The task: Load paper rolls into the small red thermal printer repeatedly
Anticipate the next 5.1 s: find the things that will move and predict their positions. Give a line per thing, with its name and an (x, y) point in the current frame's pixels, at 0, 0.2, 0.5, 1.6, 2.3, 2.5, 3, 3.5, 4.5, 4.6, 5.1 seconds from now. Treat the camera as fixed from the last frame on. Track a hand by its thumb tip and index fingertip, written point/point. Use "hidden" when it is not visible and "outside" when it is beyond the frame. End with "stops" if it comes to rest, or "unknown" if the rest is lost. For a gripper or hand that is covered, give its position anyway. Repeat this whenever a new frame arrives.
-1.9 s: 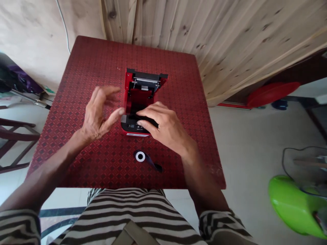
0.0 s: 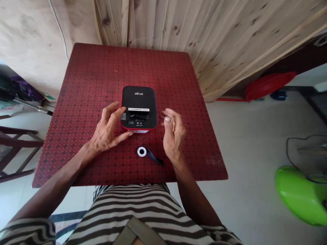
black paper roll with white ends: hidden hidden hidden hidden (140, 108) (140, 108) (137, 106) (178, 96) (174, 110) stops
black paper roll with white ends: (142, 152) (142, 152) (142, 152) (142, 152) (142, 152) (142, 152) (142, 152) (142, 152) (142, 152) (139, 154) (153, 119)
left hand: (132, 134)/(127, 108) (130, 132)/(127, 112) (132, 134)/(127, 113) (131, 135)/(127, 116) (132, 134)/(126, 119) (132, 134)/(126, 118) stops
right hand: (165, 119)/(164, 109) (161, 121)/(152, 114) (164, 122)/(151, 116) (164, 122)/(151, 114) (163, 122)/(152, 113) (165, 117)/(158, 108) (138, 105)/(134, 107) (170, 103)/(170, 95) (146, 150)/(135, 141) (142, 153)/(132, 146) (152, 131)/(146, 122)

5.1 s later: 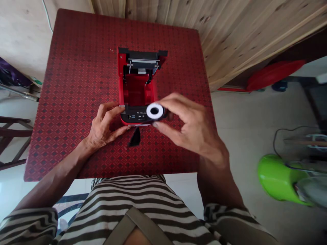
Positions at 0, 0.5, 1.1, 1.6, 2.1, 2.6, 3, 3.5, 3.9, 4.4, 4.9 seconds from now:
small red and black thermal printer: (140, 92) (140, 93) (140, 93) (140, 91) (144, 96) (142, 98) (142, 99) (143, 99) (143, 98) stops
black paper roll with white ends: (155, 112) (135, 99) (137, 100) (138, 99) hidden hidden hidden hidden hidden hidden (138, 98)
left hand: (129, 128)/(124, 107) (129, 128)/(125, 108) (129, 128)/(125, 108) (130, 94)/(121, 51) (138, 103)/(141, 86) (132, 136)/(143, 95) (133, 132)/(140, 97) (131, 126)/(126, 108) (131, 126)/(125, 107) (132, 125)/(124, 108) (132, 126)/(123, 110)
right hand: (153, 125)/(146, 115) (141, 94)/(137, 99) (144, 96)/(131, 99) (142, 108)/(138, 114) (147, 112)/(140, 111) (147, 113)/(140, 111) (147, 114)/(139, 110) (158, 124)/(155, 106) (149, 125)/(154, 104) (150, 125)/(155, 104) (157, 122)/(155, 105)

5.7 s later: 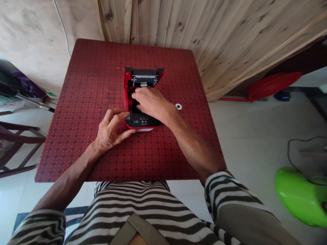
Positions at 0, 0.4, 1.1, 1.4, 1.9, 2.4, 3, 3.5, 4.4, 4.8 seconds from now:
black paper roll with white ends: (178, 107) (178, 107) (178, 107) (176, 108) (159, 100) (140, 103) (139, 105) (141, 105) hidden hidden
black paper roll with white ends: (138, 103) (153, 100) (148, 146) stops
left hand: (134, 130)/(129, 113) (134, 131)/(129, 114) (135, 130)/(130, 112) (134, 130)/(130, 112) (135, 131)/(129, 112) (135, 132)/(129, 113) (135, 132)/(129, 113) (132, 96)/(118, 60) (142, 133)/(144, 105) (142, 133)/(144, 106)
right hand: (140, 102)/(134, 102) (149, 108)/(145, 102) (174, 132)/(173, 124) (172, 113)/(175, 101) (159, 105)/(151, 93) (143, 104)/(136, 103) (139, 105)/(135, 105) (142, 117)/(140, 116) (146, 118)/(142, 117) (149, 119)/(147, 112)

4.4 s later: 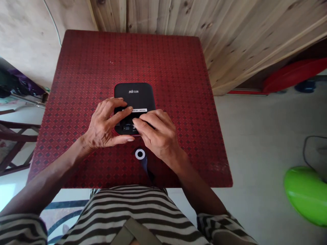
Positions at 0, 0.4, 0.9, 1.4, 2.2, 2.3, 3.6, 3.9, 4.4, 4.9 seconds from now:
small red and black thermal printer: (134, 109) (135, 110) (135, 109) (134, 109) (134, 106) (133, 107) (133, 103) stops
black paper roll with white ends: hidden hidden hidden hidden (132, 109) (132, 109) (187, 98) (176, 111) (175, 113) (175, 113)
black paper roll with white ends: (140, 154) (140, 154) (140, 154) (140, 154) (140, 154) (140, 154) (140, 154) (140, 154) (140, 154) (147, 115)
left hand: (132, 141)/(134, 110) (134, 140)/(134, 111) (126, 136)/(120, 119) (125, 136)/(118, 118) (125, 136)/(118, 120) (125, 136)/(117, 119) (125, 136)/(119, 117) (126, 137)/(119, 117) (127, 142)/(119, 117) (126, 138)/(119, 118)
right hand: (137, 124)/(133, 123) (139, 126)/(137, 118) (159, 125)/(146, 120) (158, 127)/(145, 122) (158, 126)/(145, 121) (158, 125)/(145, 120) (176, 105)/(179, 97) (171, 115)/(174, 108) (145, 152)/(137, 144) (142, 129)/(130, 112)

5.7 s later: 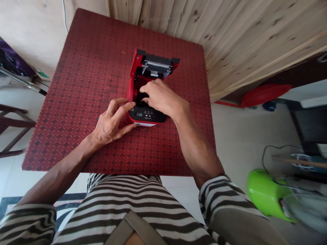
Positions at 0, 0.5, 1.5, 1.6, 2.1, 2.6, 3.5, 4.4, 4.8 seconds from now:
small red and black thermal printer: (149, 92) (147, 93) (146, 98) (146, 98) (146, 99) (147, 98) (147, 98) (147, 91) (149, 92)
left hand: (136, 125)/(134, 104) (139, 92)/(132, 58) (137, 134)/(146, 95) (137, 133)/(145, 96) (138, 128)/(149, 94) (134, 123)/(136, 106) (137, 122)/(132, 105) (136, 125)/(136, 105) (134, 124)/(137, 106)
right hand: (140, 99)/(140, 101) (140, 106)/(136, 104) (150, 110)/(143, 111) (150, 110)/(143, 111) (150, 109)/(144, 109) (172, 112)/(167, 106) (172, 112)/(163, 106) (142, 99)/(138, 97) (142, 96)/(139, 98)

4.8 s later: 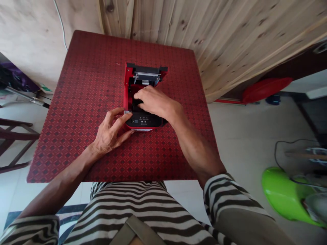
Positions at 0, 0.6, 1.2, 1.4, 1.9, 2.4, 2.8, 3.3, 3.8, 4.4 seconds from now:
black paper roll with white ends: (178, 110) (178, 110) (178, 110) (177, 111) (184, 105) (139, 104) (141, 106) (140, 104) (144, 109) hidden
black paper roll with white ends: (138, 104) (154, 142) (148, 148) stops
left hand: (131, 131)/(132, 114) (132, 131)/(131, 114) (132, 131)/(132, 113) (133, 132)/(132, 113) (132, 131)/(131, 113) (132, 132)/(132, 115) (132, 132)/(131, 114) (130, 89)/(119, 55) (143, 100)/(143, 88) (138, 136)/(144, 105)
right hand: (139, 103)/(136, 105) (154, 146)/(153, 138) (184, 124)/(186, 119) (174, 118)/(179, 106) (175, 112)/(171, 97) (140, 100)/(138, 106) (139, 102)/(134, 103) (142, 111)/(140, 118) (147, 120)/(140, 125) (145, 120)/(140, 123)

